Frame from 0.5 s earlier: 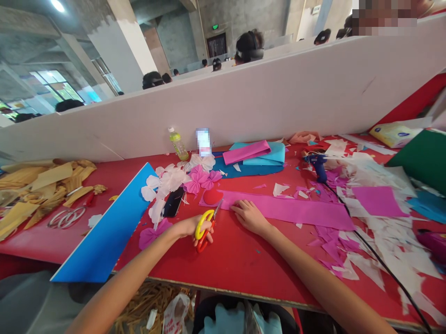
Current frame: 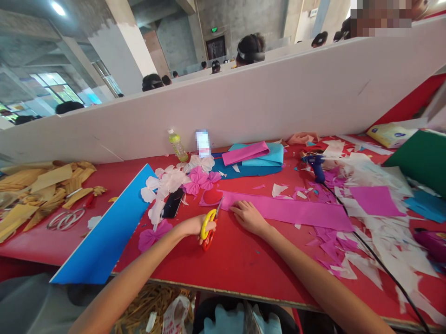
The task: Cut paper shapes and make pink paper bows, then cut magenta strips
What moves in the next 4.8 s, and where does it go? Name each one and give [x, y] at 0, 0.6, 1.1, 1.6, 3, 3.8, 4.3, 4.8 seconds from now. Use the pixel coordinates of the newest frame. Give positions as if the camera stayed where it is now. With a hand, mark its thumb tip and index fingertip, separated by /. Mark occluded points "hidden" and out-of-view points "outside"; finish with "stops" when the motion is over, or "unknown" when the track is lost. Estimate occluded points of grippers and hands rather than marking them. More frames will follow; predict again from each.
yellow and red scissors: [209, 226] [208, 226] [209, 225] [209, 222] [212, 217] [213, 215] stops
left hand: [215, 227]/[213, 233] [214, 229]/[209, 236] [215, 229]/[209, 238] [215, 231]/[212, 234] [218, 222]/[217, 228] [217, 222]/[216, 226] [217, 219]/[217, 224] [217, 217]/[216, 223]

